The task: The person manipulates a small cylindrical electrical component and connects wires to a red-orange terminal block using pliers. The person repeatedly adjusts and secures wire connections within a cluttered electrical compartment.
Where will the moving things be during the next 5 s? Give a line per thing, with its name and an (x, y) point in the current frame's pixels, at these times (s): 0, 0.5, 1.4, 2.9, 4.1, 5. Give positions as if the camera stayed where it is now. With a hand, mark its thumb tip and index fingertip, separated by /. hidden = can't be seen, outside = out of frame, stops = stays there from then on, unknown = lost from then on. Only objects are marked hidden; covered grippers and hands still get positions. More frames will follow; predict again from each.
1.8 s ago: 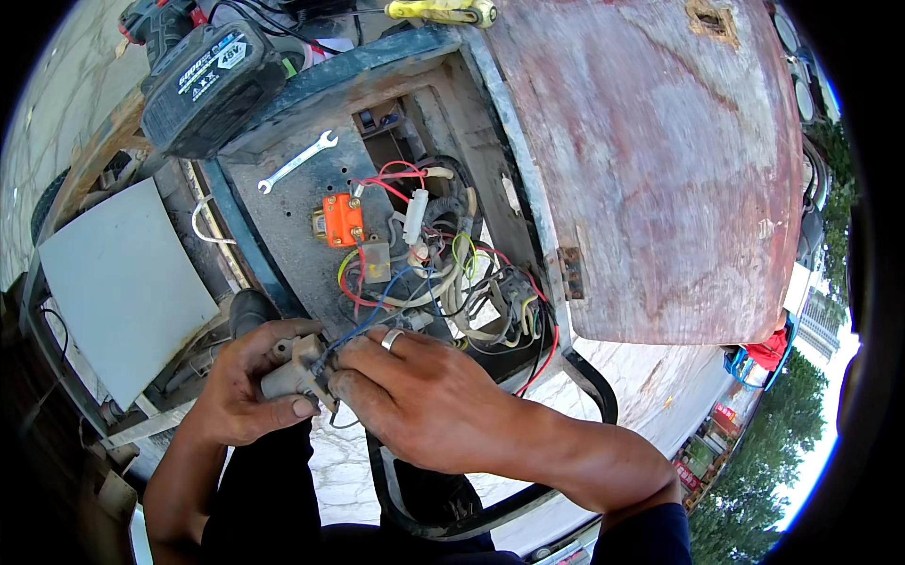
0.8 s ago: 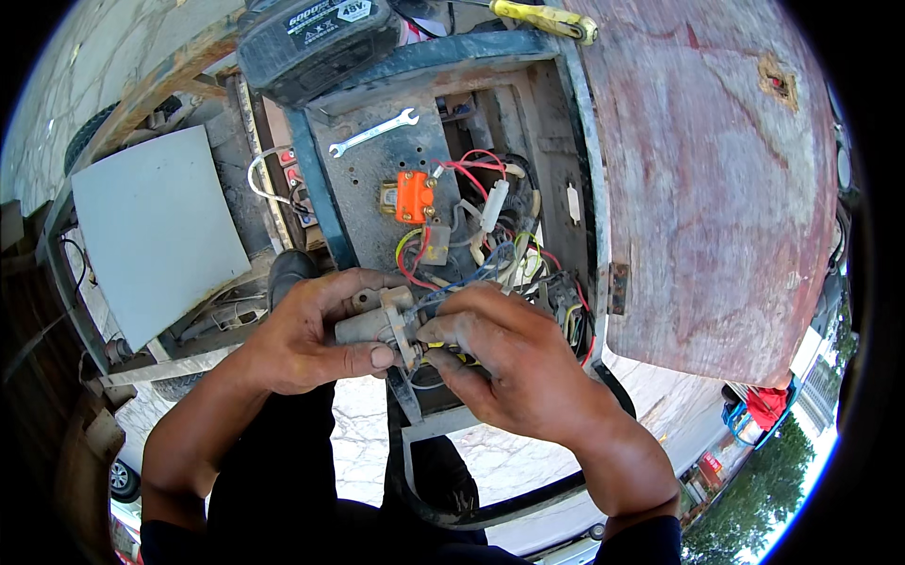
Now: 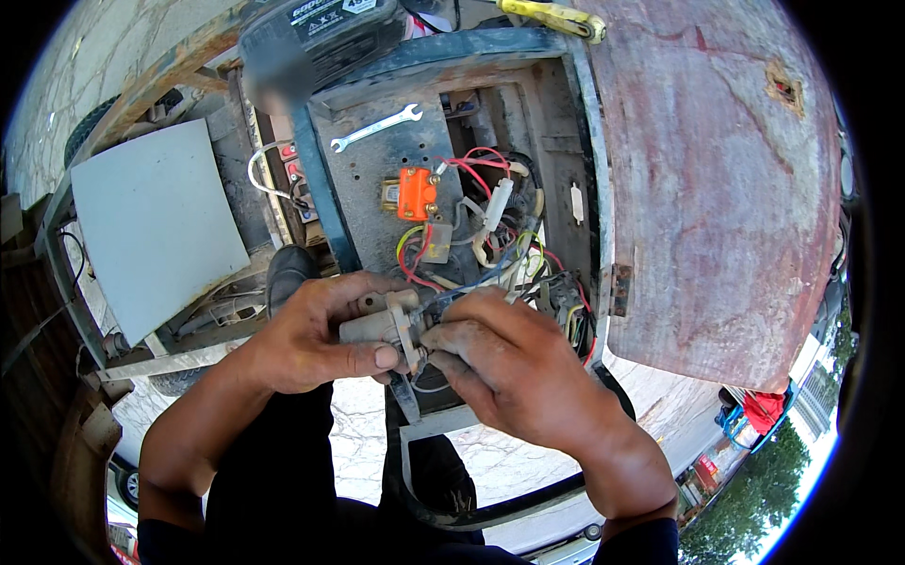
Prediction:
left hand: (399, 361)/(410, 296) (406, 357)/(417, 298) (401, 365)/(402, 293) (400, 346)/(410, 288) (399, 352)/(418, 318) (407, 343)/(423, 298)
right hand: (450, 365)/(438, 341) (456, 372)/(457, 348) (456, 367)/(442, 348) (451, 361)/(438, 336) (448, 375)/(438, 353) (454, 362)/(434, 333)

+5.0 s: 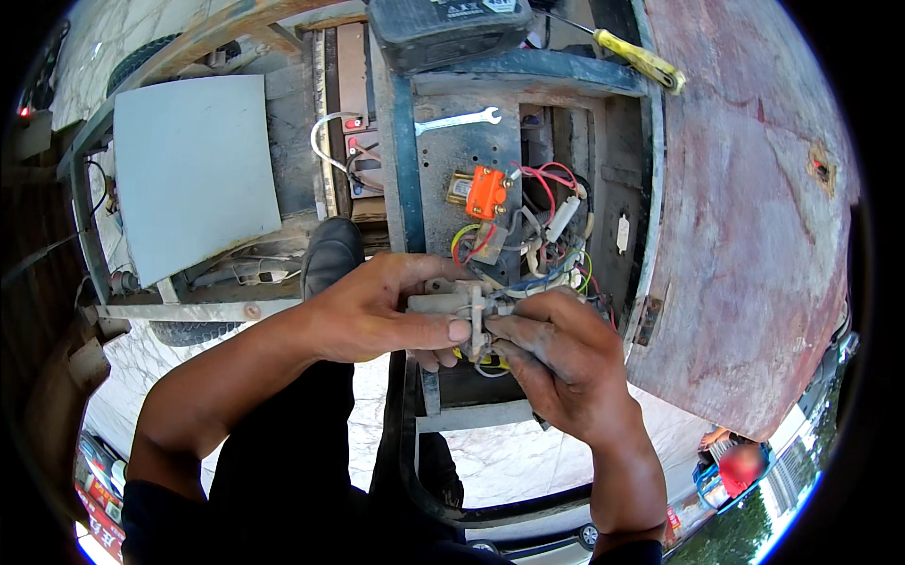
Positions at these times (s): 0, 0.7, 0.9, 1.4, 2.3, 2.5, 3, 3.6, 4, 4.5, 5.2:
grey cylindrical electrical contactor: (455, 308) (451, 324) (443, 332) (443, 320) (462, 295) (464, 295) (465, 297) (449, 319) (435, 334) (444, 318) (452, 311)
left hand: (470, 331)/(478, 292) (461, 346)/(474, 314) (450, 350)/(466, 322) (456, 349)/(467, 307) (473, 331)/(480, 261) (475, 322)/(488, 269) (473, 311)/(489, 289) (462, 347)/(474, 295) (446, 357)/(461, 312) (456, 341)/(468, 303) (466, 336)/(474, 303)
right hand: (503, 359)/(496, 326) (490, 374)/(501, 353) (487, 375)/(486, 353) (488, 373)/(491, 351) (508, 340)/(503, 326) (504, 345)/(506, 328) (516, 343)/(513, 318) (497, 372)/(490, 346) (479, 377)/(485, 363) (490, 369)/(487, 342) (495, 370)/(498, 339)

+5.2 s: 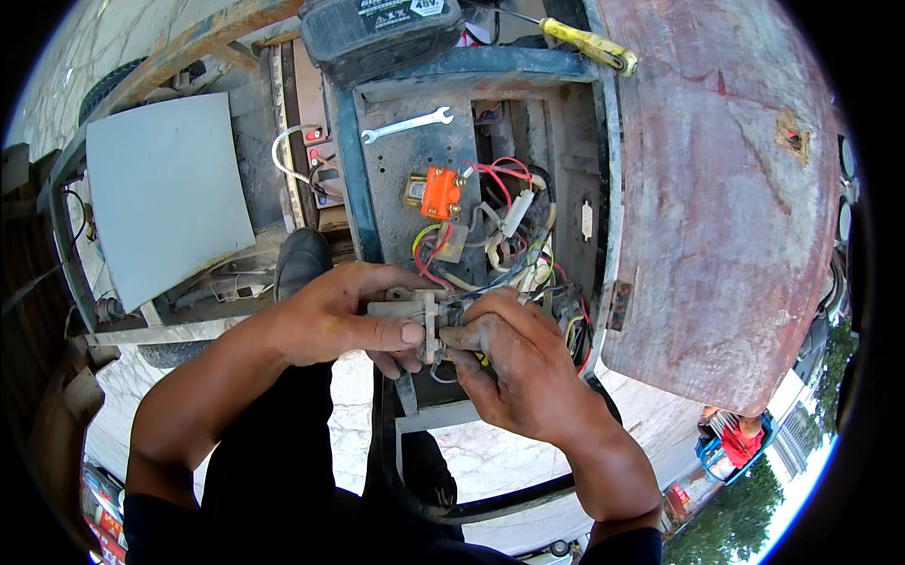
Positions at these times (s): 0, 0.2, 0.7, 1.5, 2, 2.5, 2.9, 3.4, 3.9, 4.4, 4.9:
left hand: (424, 336)/(436, 302) (419, 338)/(434, 313) (420, 342)/(435, 300) (419, 341)/(441, 306) (420, 339)/(439, 301) (408, 336)/(429, 297) (413, 340)/(432, 299) (416, 344)/(436, 301) (416, 343)/(437, 300) (414, 339)/(437, 294) (405, 331)/(430, 292)

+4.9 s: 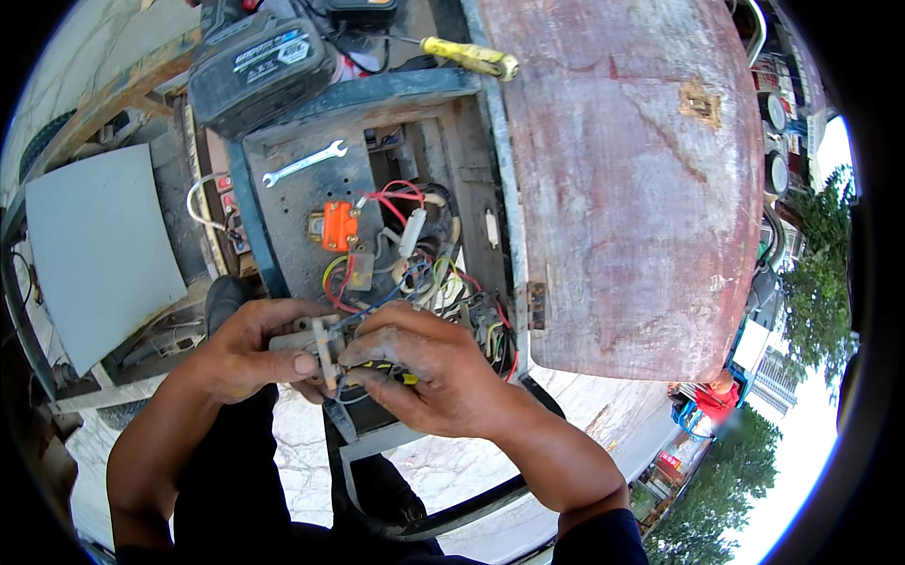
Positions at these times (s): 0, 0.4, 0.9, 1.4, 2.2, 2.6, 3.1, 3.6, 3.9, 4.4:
grey cylindrical electrical contactor: (311, 346) (312, 345) (317, 340) (320, 341) (319, 344) (320, 344) (319, 352) (295, 350) (252, 333) (219, 285)
left hand: (311, 364)/(339, 324) (316, 363)/(341, 320) (320, 366)/(346, 319) (324, 369)/(349, 321) (323, 369)/(349, 323) (323, 372)/(347, 325) (325, 375)/(350, 328) (287, 366)/(312, 320) (253, 330)/(275, 299) (226, 261)/(238, 254)
right hand: (362, 384)/(346, 357) (364, 383)/(351, 360) (373, 385)/(358, 357) (377, 385)/(364, 360) (376, 385)/(357, 358) (375, 385)/(362, 363) (374, 389)/(357, 369) (340, 391)/(342, 362) (317, 368)/(318, 346) (300, 326)/(295, 303)

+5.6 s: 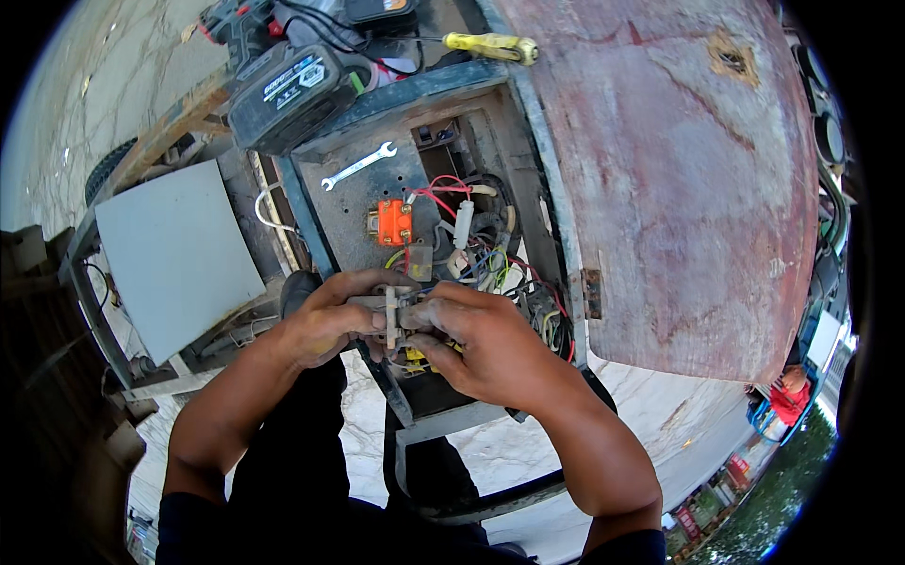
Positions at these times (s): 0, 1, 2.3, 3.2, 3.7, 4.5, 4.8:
grey cylindrical electrical contactor: (383, 309) (384, 315) (373, 333) (348, 329) (330, 318) (334, 318) (317, 306)
left hand: (378, 324)/(411, 290) (382, 326)/(414, 291) (369, 347)/(399, 306) (336, 342)/(372, 300) (313, 326)/(353, 284) (327, 331)/(358, 290) (319, 318)/(337, 276)
right hand: (422, 348)/(414, 324) (426, 353)/(410, 327) (422, 359)/(410, 342) (490, 297)/(476, 295) (460, 319)/(447, 310) (465, 289)/(452, 284) (457, 246)/(444, 237)

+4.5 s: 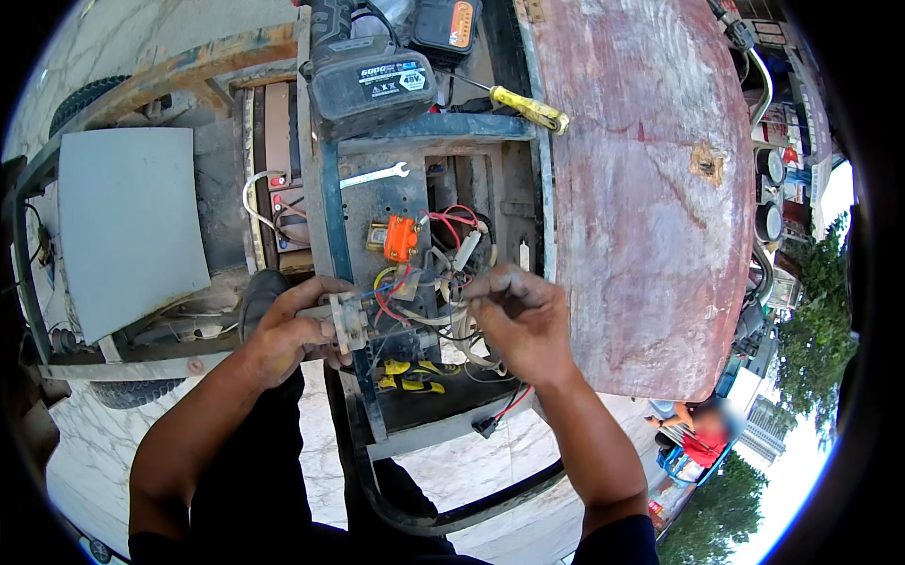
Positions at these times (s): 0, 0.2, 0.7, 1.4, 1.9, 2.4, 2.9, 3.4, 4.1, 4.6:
grey cylindrical electrical contactor: (341, 321) (323, 306) (320, 249) (331, 185) stops
left hand: (330, 334)/(355, 297) (321, 318)/(334, 279) (322, 252)/(324, 219) (314, 168)/(319, 144) (265, 191)/(260, 166) (398, 352)/(400, 337) (350, 328)/(349, 318) (309, 325)/(311, 322) (339, 371)/(345, 356) (332, 366)/(335, 350)
right hand: (476, 307)/(470, 301) (476, 268)/(470, 258) (462, 304)/(456, 293) (499, 364)/(495, 349) (532, 340)/(531, 325) (524, 343)/(525, 330) (567, 330)/(568, 325) (422, 342)/(413, 331) (356, 372)/(356, 353) (352, 360)/(352, 344)

